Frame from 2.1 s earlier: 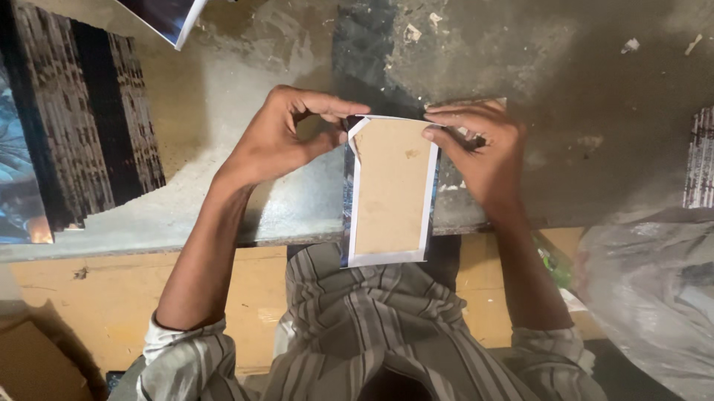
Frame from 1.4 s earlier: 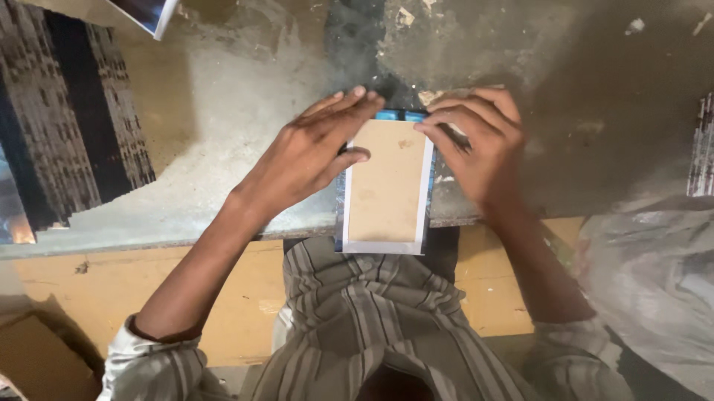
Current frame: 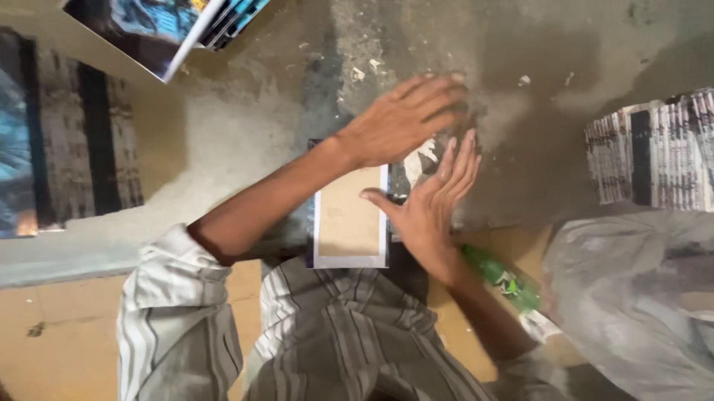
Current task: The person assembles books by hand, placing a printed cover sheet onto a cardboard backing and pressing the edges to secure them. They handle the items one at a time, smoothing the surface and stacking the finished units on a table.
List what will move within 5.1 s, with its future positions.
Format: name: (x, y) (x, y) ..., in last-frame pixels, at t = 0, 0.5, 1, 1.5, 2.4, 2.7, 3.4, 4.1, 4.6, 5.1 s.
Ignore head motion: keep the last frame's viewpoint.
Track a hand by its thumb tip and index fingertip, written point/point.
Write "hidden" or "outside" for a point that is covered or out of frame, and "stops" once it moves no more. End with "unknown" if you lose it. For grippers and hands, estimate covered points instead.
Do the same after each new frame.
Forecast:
cardboard panel with blue printed cover: (350, 205) (379, 148) (386, 183) (337, 184) (343, 178) (338, 174) (338, 228) (323, 232) (290, 226) outside
left hand: (433, 130)/(453, 108) (340, 107)/(338, 137) (334, 171)/(354, 180) (315, 155)/(336, 155) (324, 187)/(320, 130) (319, 186)/(339, 156) (319, 144)/(326, 124) (374, 63)/(377, 35) (374, 140)/(341, 144) outside
right hand: (359, 193)/(454, 137) (410, 199)/(531, 172) (454, 159)/(439, 164) (412, 164)/(401, 158) (379, 155)/(378, 140) (367, 193)/(369, 137) (357, 192)/(353, 158) (342, 197)/(427, 113) (344, 221)/(403, 133) (374, 161)/(429, 100)

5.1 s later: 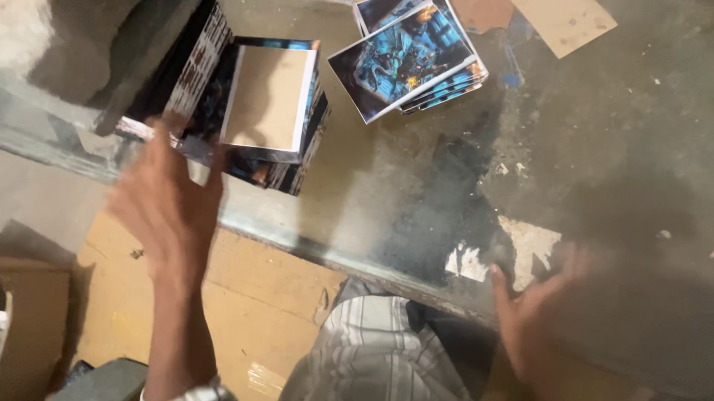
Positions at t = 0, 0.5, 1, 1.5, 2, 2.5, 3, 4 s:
cardboard panel with blue printed cover: (402, 61) (402, 61) (404, 38) (495, 128) (442, 306) (444, 265) (453, 243) (460, 250)
left hand: (287, 169)/(255, 112) (370, 142)/(357, 82) (388, 102)/(415, 50) (401, 156)/(448, 123) (413, 285)/(451, 277) (407, 250)/(431, 241) (427, 237)/(453, 212) (441, 250)/(455, 231)
right hand: (494, 273)/(569, 248) (486, 262)/(533, 237) (498, 268)/(514, 246) (560, 267)/(562, 237) (492, 328)/(487, 312) (486, 267)/(497, 243) (496, 243)/(496, 228) (465, 269)/(496, 225)

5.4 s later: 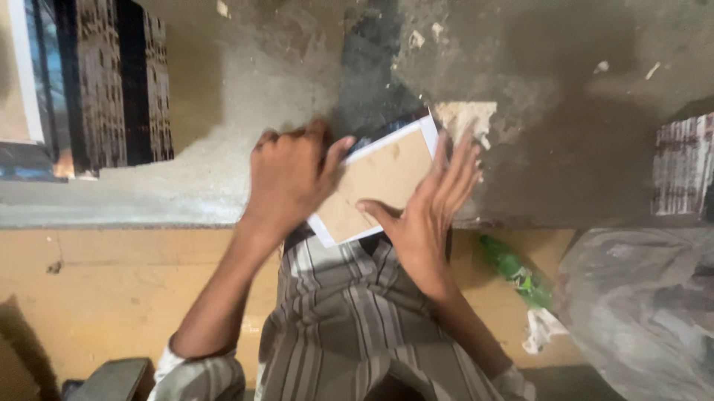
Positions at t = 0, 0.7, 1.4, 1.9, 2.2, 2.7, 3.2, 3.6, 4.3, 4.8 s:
cardboard panel with blue printed cover: (366, 180) (420, 179) (392, 162) (378, 143) (396, 146) (388, 144) (383, 117) (389, 160) (402, 156) (401, 160)
left hand: (348, 146)/(323, 143) (302, 184)/(330, 114) (345, 139)/(353, 122) (335, 157)/(352, 117) (355, 152)/(374, 116) (345, 163)/(307, 103) (349, 122)/(340, 133) (361, 110)/(385, 126) (358, 81)/(382, 96) (371, 81)/(380, 95)
right hand: (354, 208)/(446, 141) (425, 229)/(430, 175) (434, 133)/(431, 104) (385, 158)/(388, 113) (424, 173)/(465, 102) (424, 173)/(468, 111) (403, 165)/(510, 103) (456, 126)/(431, 123) (471, 90)/(454, 104) (456, 97)/(447, 96)

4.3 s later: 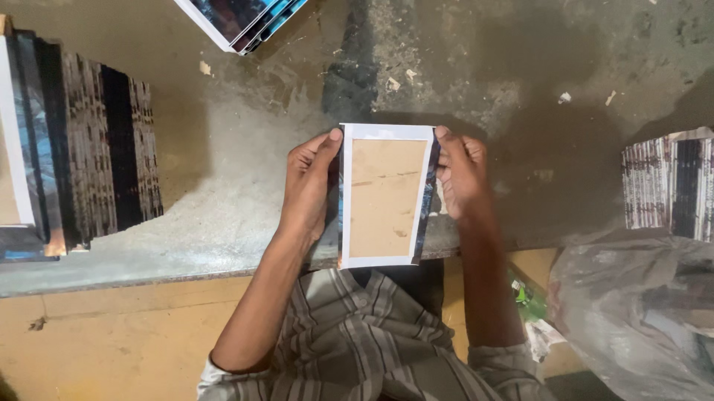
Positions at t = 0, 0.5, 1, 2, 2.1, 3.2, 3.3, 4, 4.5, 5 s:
cardboard panel with blue printed cover: (384, 196) (382, 198) (370, 221) (370, 221) (372, 225) (369, 177) (409, 99) (384, 207) (372, 222) (373, 229)
left hand: (337, 132)/(361, 144) (349, 131)/(358, 143) (350, 177)/(356, 130) (410, 125)/(433, 97) (414, 133)/(432, 107) (385, 118)/(354, 128) (324, 87)/(330, 79) (344, 156)/(370, 170) (326, 183)/(353, 162) (358, 222)/(369, 197)
right hand: (442, 130)/(428, 142) (430, 136)/(421, 135) (402, 173)/(402, 154) (385, 205)/(393, 171) (385, 208)/(401, 177) (391, 217)/(516, 166) (440, 188)/(567, 160) (447, 167)/(421, 171) (410, 189)/(405, 171) (394, 235)/(398, 174)

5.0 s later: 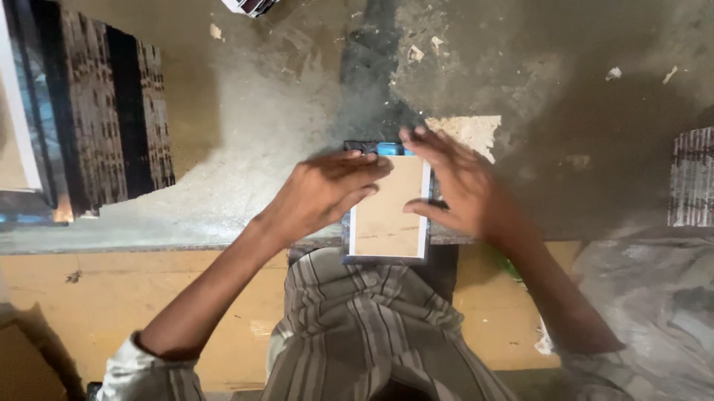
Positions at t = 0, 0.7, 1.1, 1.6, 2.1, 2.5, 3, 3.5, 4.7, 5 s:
cardboard panel with blue printed cover: (387, 204) (377, 197) (367, 201) (379, 179) (367, 196) (65, 160) (150, 38) (3, 93) stops
left hand: (371, 195)/(382, 169) (413, 74)/(430, 37) (429, 102)/(440, 64) (214, 142)/(254, 133) (358, 242)/(377, 188) outside (187, 83)/(142, 17) outside outside outside
right hand: (408, 208)/(413, 143) (396, 195)/(415, 152) (380, 194)/(464, 121) (433, 187)/(527, 139) (409, 168)/(445, 117) (450, 166)/(461, 123) (420, 169)/(429, 136) (429, 166)/(438, 141) (448, 153)/(458, 125) (444, 155)/(453, 127)

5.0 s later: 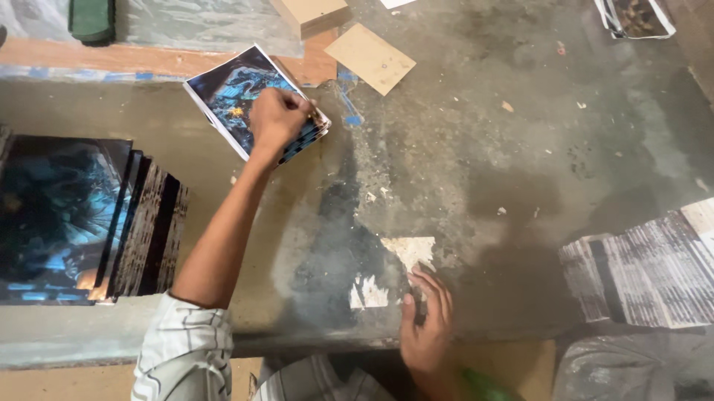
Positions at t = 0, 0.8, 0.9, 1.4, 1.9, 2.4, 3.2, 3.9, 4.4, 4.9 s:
cardboard panel with blue printed cover: (250, 100) (334, 348) (336, 354) (355, 327) (363, 299) (358, 294) (345, 291) (352, 255) (354, 306) (359, 319)
left hand: (310, 103)/(302, 109) (349, 294)/(350, 311) (350, 281)/(355, 268) (329, 323)/(359, 297) (328, 289)/(344, 258) (338, 290)/(349, 265) (310, 293)/(277, 260) (299, 305)/(313, 255) (303, 321)/(340, 293) (324, 322)/(358, 298)
right hand: (409, 295)/(413, 275) (405, 354)/(390, 320) (404, 371)/(400, 356) (401, 311)/(394, 293) (396, 280)/(382, 260) (363, 297)/(371, 252) (360, 298)/(403, 240) (384, 282)/(444, 245) (407, 270)/(421, 244) (400, 287)/(397, 265)

